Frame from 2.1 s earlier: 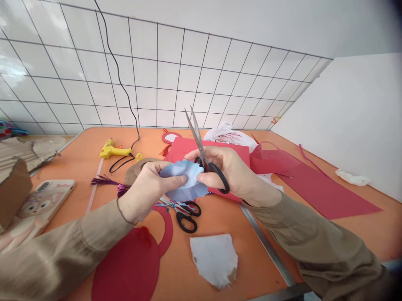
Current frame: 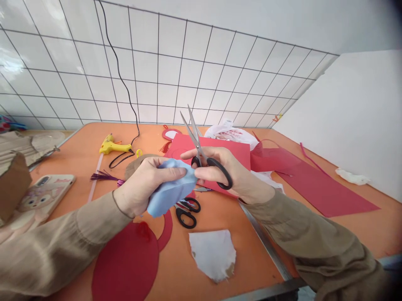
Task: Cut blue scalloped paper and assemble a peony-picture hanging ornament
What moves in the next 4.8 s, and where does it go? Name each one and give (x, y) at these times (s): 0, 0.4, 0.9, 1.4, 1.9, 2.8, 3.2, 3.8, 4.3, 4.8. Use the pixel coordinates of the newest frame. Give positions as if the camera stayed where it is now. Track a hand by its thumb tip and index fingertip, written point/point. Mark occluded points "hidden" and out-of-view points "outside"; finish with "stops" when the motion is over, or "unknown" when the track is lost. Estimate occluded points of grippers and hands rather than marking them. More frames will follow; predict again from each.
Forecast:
blue scalloped paper: (173, 189) (166, 185) (173, 194) (184, 180) (171, 166) (167, 164) (167, 164) (168, 164) (170, 167) (178, 173)
black-handled scissors: (200, 153) (209, 167) (197, 161) (203, 147) (206, 145) (197, 168) (196, 168) (196, 167) (197, 165) (198, 162)
left hand: (193, 170)/(189, 174) (185, 166)/(180, 174) (196, 187)/(190, 189) (195, 174)/(190, 174) (184, 158)/(178, 165) (179, 154)/(173, 162) (180, 154)/(175, 162) (181, 154)/(174, 163) (182, 156)/(176, 164) (191, 165)/(184, 170)
right hand: (191, 175)/(180, 160) (203, 189)/(187, 171) (191, 176)/(181, 163) (193, 166)/(186, 154) (207, 160)/(189, 155) (198, 186)/(182, 178) (194, 187)/(183, 177) (194, 188)/(184, 179) (193, 186)/(184, 175) (199, 181)/(196, 180)

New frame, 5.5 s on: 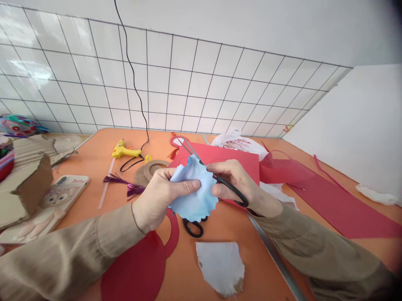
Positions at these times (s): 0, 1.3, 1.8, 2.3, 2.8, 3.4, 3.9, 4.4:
blue scalloped paper: (194, 191) (190, 187) (190, 187) (191, 187) (191, 189) (188, 184) (190, 188) (193, 190)
black-handled scissors: (209, 172) (206, 175) (207, 175) (207, 176) (205, 174) (210, 159) (216, 157) (216, 158)
left hand: (209, 182)/(201, 186) (194, 168)/(189, 182) (195, 169)/(189, 182) (195, 167)/(190, 181) (195, 168)/(190, 181) (197, 167)/(193, 176) (196, 167)/(191, 176) (202, 174)/(198, 181)
right hand: (209, 193)/(202, 189) (207, 195)/(199, 193) (207, 196)/(203, 195) (204, 197)/(206, 195) (203, 196)/(206, 194) (194, 183)/(196, 165) (199, 179)/(196, 166) (201, 177)/(196, 164)

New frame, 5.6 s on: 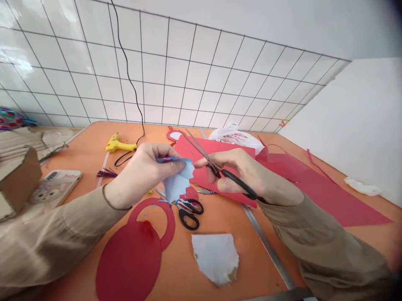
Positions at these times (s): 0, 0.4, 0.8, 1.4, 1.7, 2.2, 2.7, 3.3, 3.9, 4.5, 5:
blue scalloped paper: (178, 180) (182, 185) (183, 185) (175, 176) (165, 164) (162, 164) (163, 169) stops
black-handled scissors: (212, 165) (208, 155) (208, 151) (205, 148) (199, 153) (198, 165) (197, 169) stops
left hand: (191, 164)/(184, 170) (194, 172)/(189, 172) (196, 174)/(191, 177) (191, 165)/(186, 167) (180, 151)/(175, 154) (177, 153)/(175, 155) (175, 160)/(175, 159) (174, 161)/(176, 158) (175, 160)/(175, 159) (174, 160)/(179, 157) (176, 158)/(179, 157)
right hand: (206, 187)/(197, 176) (192, 178)/(190, 159) (198, 171)/(191, 156) (193, 159)/(188, 156) (201, 163)/(187, 168) (205, 172)/(181, 180) (204, 176)/(180, 182) (196, 181)/(179, 183) (192, 184)/(179, 184) (190, 185)/(178, 184) (194, 181)/(181, 183)

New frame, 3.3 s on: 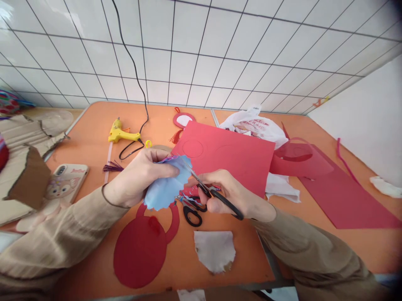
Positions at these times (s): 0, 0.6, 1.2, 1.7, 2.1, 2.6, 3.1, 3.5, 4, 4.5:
blue scalloped paper: (168, 183) (168, 182) (168, 182) (170, 182) (171, 182) (171, 181) (172, 179) (181, 178) (191, 180) (190, 184)
black-handled scissors: (202, 184) (202, 184) (202, 183) (203, 181) (203, 180) (203, 179) (204, 174) (213, 157) (214, 160) (209, 163)
left hand: (181, 173)/(183, 169) (181, 173)/(181, 170) (180, 171)/(186, 167) (183, 171)/(186, 168) (185, 169)/(185, 165) (184, 170)/(185, 166) (184, 168)/(183, 166) (190, 165)/(186, 167) (200, 178)/(197, 175) (198, 178)/(192, 177)
right hand: (204, 209)/(185, 189) (200, 208)/(184, 191) (197, 206)/(184, 190) (202, 205)/(187, 189) (202, 204)/(191, 191) (202, 203)/(187, 188) (207, 196)/(187, 181) (194, 181)/(190, 156) (201, 183)/(190, 159) (200, 186)/(188, 160)

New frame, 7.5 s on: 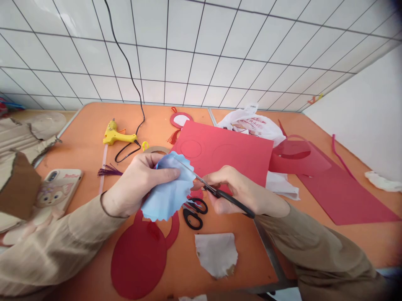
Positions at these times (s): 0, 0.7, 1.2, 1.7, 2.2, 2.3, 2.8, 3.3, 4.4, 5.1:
blue scalloped paper: (170, 187) (176, 190) (179, 191) (179, 191) (187, 194) (187, 194) (180, 196) (187, 181) (183, 188) (173, 185)
black-handled scissors: (206, 185) (207, 181) (207, 180) (207, 178) (207, 181) (207, 181) (215, 157) (215, 158) (212, 160) (208, 157)
left hand: (186, 170)/(185, 169) (187, 174)/(186, 174) (191, 180)/(186, 182) (196, 184)/(186, 179) (198, 189)/(188, 186) (199, 189)/(189, 186) (198, 187)/(191, 183) (195, 184)/(192, 176) (193, 177)/(191, 176) (190, 180)/(189, 179)
right hand: (205, 213)/(187, 193) (211, 210)/(207, 200) (212, 207)/(214, 201) (217, 206)/(216, 200) (215, 208)/(212, 201) (214, 208)/(212, 202) (203, 180)/(198, 165) (201, 191)/(197, 169) (201, 187)/(194, 172) (201, 182)/(186, 161)

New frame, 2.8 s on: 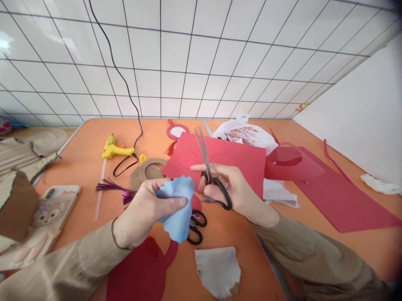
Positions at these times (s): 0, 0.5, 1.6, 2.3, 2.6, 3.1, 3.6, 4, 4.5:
blue scalloped paper: (177, 209) (182, 194) (179, 201) (169, 198) (176, 196) (178, 198) (178, 197) (179, 192) (172, 208)
black-handled scissors: (208, 169) (209, 169) (205, 172) (202, 169) (209, 170) (209, 165) (208, 169) (201, 177) (201, 171)
left hand: (193, 200)/(187, 196) (189, 197)/(187, 189) (188, 190)/(186, 189) (185, 193)/(185, 192) (185, 187)/(184, 186) (186, 187)/(186, 187) (188, 186)/(184, 187) (186, 181)/(181, 182) (189, 192)/(181, 191)
right hand: (198, 193)/(193, 177) (197, 203)/(192, 181) (196, 199)/(189, 184) (196, 194)/(182, 174) (197, 198)/(185, 177) (197, 194)/(187, 173) (196, 196)/(185, 175) (191, 206)/(180, 181) (188, 203)/(183, 175)

